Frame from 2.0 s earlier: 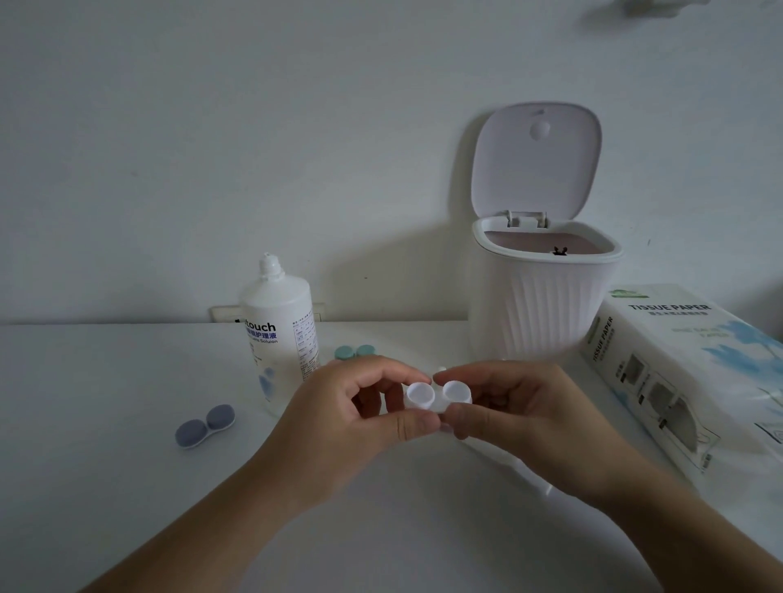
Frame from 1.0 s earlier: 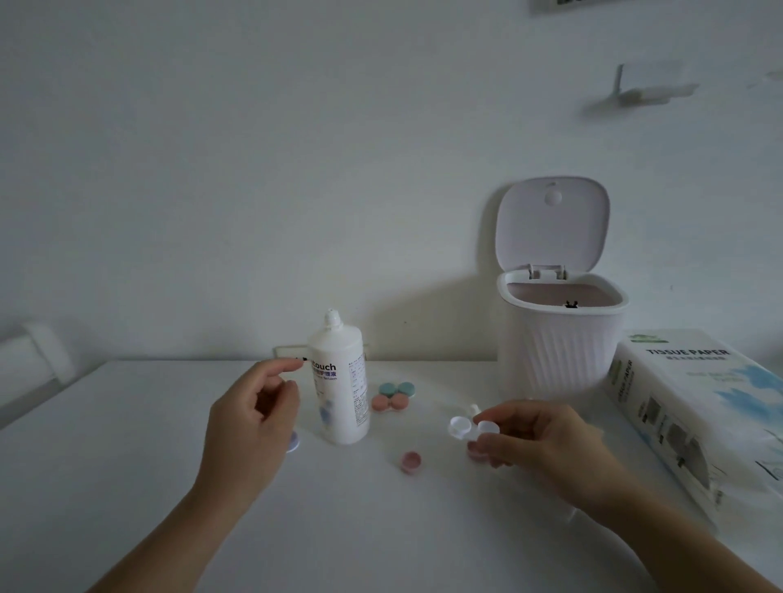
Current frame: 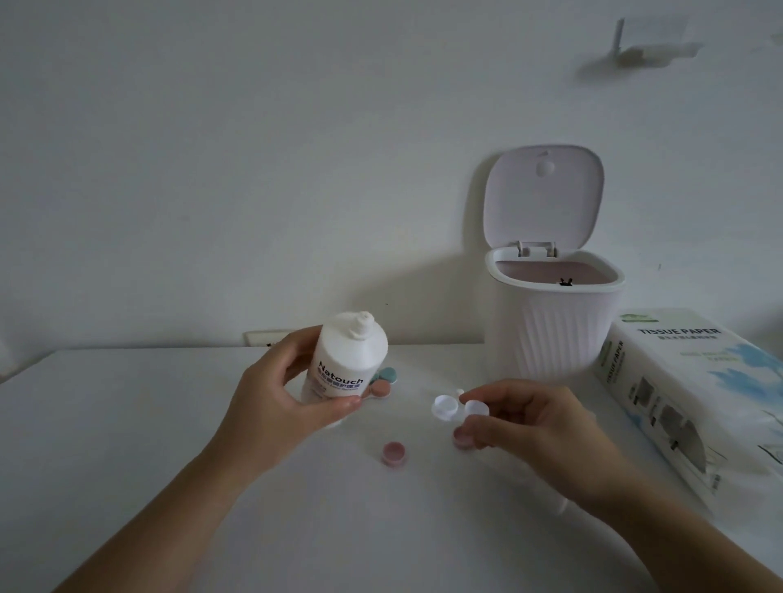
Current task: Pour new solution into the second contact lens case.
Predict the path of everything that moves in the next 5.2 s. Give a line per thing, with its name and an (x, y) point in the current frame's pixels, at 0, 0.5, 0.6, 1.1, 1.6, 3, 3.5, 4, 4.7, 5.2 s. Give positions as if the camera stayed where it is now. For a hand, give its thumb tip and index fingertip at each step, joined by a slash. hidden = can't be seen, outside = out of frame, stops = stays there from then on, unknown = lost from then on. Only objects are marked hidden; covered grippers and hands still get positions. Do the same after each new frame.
white contact lens case base: (460, 410) (454, 410) (452, 412) (449, 420) (447, 427) (442, 437) stops
white lens solution bottle: (341, 367) (359, 390) stops
left hand: (358, 406)/(339, 336) (364, 428)/(364, 357) (365, 430)/(366, 359) (359, 423)/(362, 355) (347, 419)/(362, 360) (333, 406)/(362, 359) stops
right hand: (465, 427)/(461, 411) (463, 429)/(454, 390) (467, 433)/(453, 394) (454, 437)/(451, 410) (452, 444)/(450, 417) (448, 450)/(444, 428) stops

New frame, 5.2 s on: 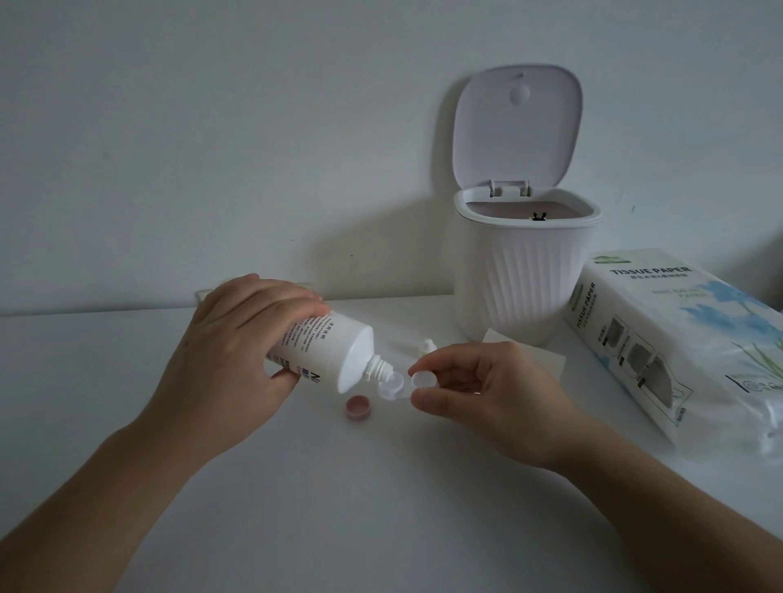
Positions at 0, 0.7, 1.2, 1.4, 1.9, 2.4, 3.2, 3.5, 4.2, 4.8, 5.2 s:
white contact lens case base: (407, 385) (411, 376) (413, 399) (410, 415) (406, 431) (399, 432) (395, 408) (408, 388) (408, 387) (404, 397) (403, 396)
white lens solution bottle: (316, 342) (300, 326) (286, 316) (283, 315) (282, 316) (283, 318) (294, 325) (301, 337) (319, 355) stops
left hand: (287, 363)/(318, 309) (305, 369)/(300, 296) (309, 357)/(287, 292) (305, 356)/(284, 288) (307, 355)/(283, 289) (308, 359)/(285, 291) (306, 367)/(293, 302) (303, 376)/(300, 307) (304, 381)/(316, 317) (294, 377)/(320, 320) (292, 379)/(319, 320)
right hand: (414, 394)/(410, 375) (420, 387)/(412, 365) (422, 405)/(408, 381) (419, 419)/(404, 395) (418, 428)/(404, 392) (407, 421)/(419, 423) (403, 423)/(404, 408) (418, 403)/(415, 391) (415, 399)/(409, 379) (410, 409)/(408, 391) (409, 408)/(407, 392)

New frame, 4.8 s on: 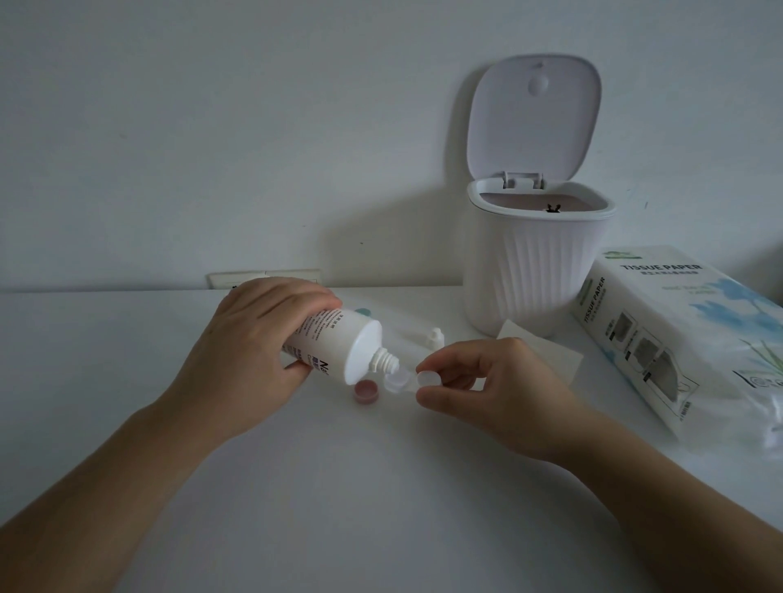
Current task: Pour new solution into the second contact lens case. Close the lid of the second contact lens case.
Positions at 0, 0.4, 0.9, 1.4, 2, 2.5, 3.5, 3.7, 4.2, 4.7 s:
white lens solution bottle: (328, 340) (327, 339) (326, 338) (325, 338) (326, 337) (322, 328) (275, 300) (271, 299) (266, 291) (266, 291)
left hand: (304, 360)/(331, 304) (302, 362)/(331, 305) (298, 358)/(331, 305) (297, 358)/(330, 305) (297, 355)/(331, 303) (312, 357)/(325, 295) (294, 314)/(272, 279) (290, 312)/(271, 279) (355, 337)/(356, 315) (400, 409)/(397, 383)

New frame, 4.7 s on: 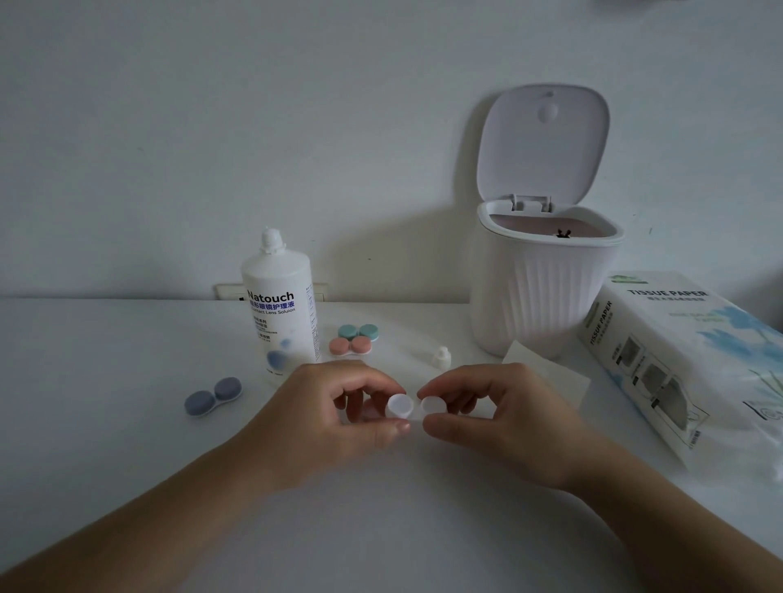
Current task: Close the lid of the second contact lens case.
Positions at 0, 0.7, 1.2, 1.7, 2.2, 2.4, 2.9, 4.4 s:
white contact lens case base: (416, 407) (402, 403) (403, 407) (400, 404) (400, 403) (400, 402) (403, 410) (404, 410)
pink lens case cap: hidden hidden (445, 387) (441, 383) (436, 378) (421, 393) (421, 408) (421, 409)
left hand: (409, 430)/(407, 404) (392, 416)/(391, 402) (395, 420)/(389, 408) (391, 418)/(388, 407) (391, 419)/(388, 408) (390, 417)/(385, 406) (398, 423)/(394, 412) (401, 424)/(399, 408)
right hand: (429, 422)/(415, 397) (435, 391)/(444, 373) (439, 391)/(444, 396) (438, 374)/(435, 378) (435, 390)/(446, 373) (420, 408)/(412, 366) (418, 422)/(404, 398) (417, 411)/(404, 390)

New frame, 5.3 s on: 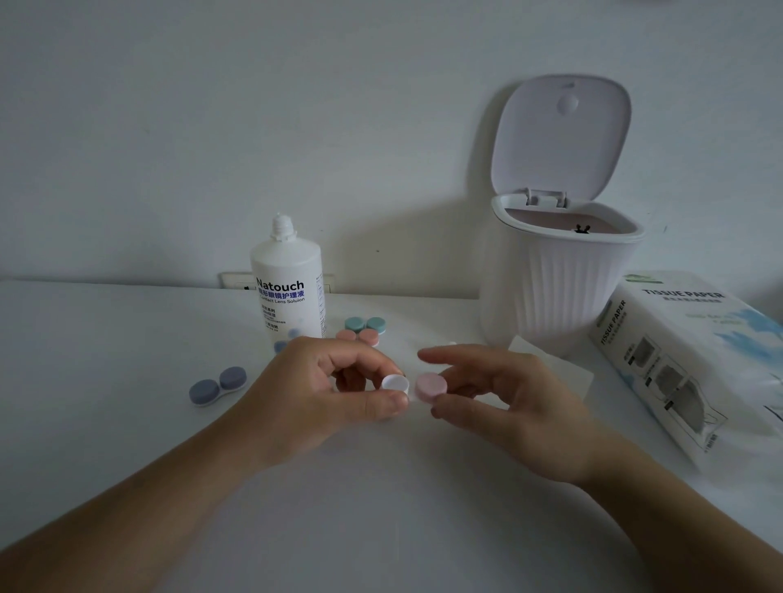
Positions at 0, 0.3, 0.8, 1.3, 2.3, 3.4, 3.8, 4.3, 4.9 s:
pink lens case cap: hidden hidden hidden hidden (380, 402) (401, 385) (403, 392) stops
left hand: (409, 408)/(407, 391) (411, 410)/(406, 392) (404, 404)/(406, 387) (406, 409)/(410, 393) (388, 412)/(396, 382) (410, 402)/(398, 377) (412, 404)/(396, 392) (405, 410)/(402, 399) (403, 405)/(410, 396)
right hand: (428, 397)/(416, 355) (415, 417)/(427, 372) (426, 406)/(410, 358) (424, 408)/(413, 377) (435, 413)/(431, 387) (429, 415)/(428, 396) stops

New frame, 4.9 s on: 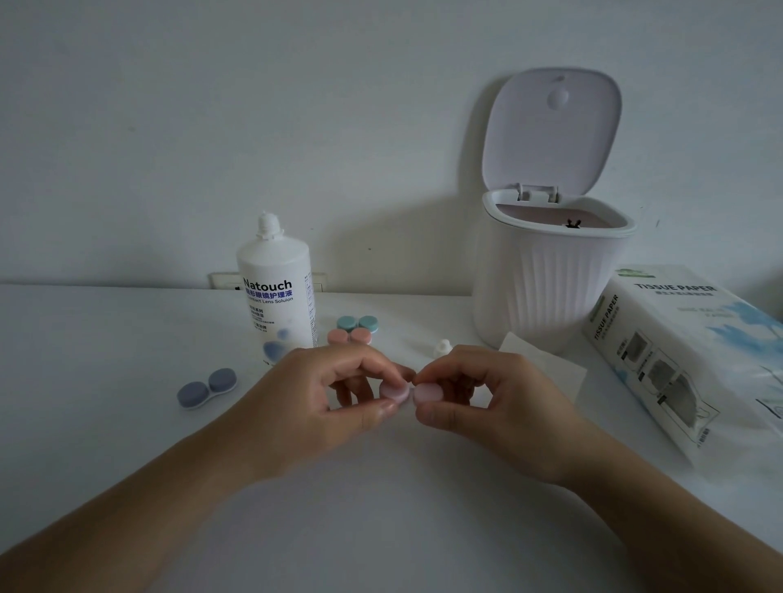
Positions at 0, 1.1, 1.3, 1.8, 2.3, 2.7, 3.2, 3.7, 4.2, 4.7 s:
white contact lens case base: (411, 395) (412, 391) (411, 390) (410, 393) (409, 393) (410, 394) (409, 393) (407, 396) (404, 407) (404, 415)
pink lens case cap: (427, 393) (428, 390) (428, 389) (428, 389) (426, 390) (427, 390) (426, 391) (424, 394) (421, 404) (422, 413)
pink lens case cap: (394, 391) (395, 385) (393, 385) (393, 388) (392, 388) (394, 389) (393, 388) (390, 392) (387, 405) (388, 413)
left hand: (394, 405)/(400, 395) (403, 394)/(385, 370) (405, 403)/(405, 358) (403, 423)/(409, 362) (407, 412)/(391, 371) (409, 415)/(397, 365) (401, 412)/(383, 388) (404, 416)/(396, 395) (401, 429)/(392, 412) (399, 433)/(397, 418)
right hand: (419, 412)/(416, 391) (418, 408)/(417, 387) (418, 407)/(417, 386) (419, 407)/(417, 386) (419, 410)/(416, 388) (417, 410)/(415, 386) (417, 411)/(415, 385) (414, 414)/(411, 390) (416, 424)/(408, 398) (414, 431)/(406, 406)

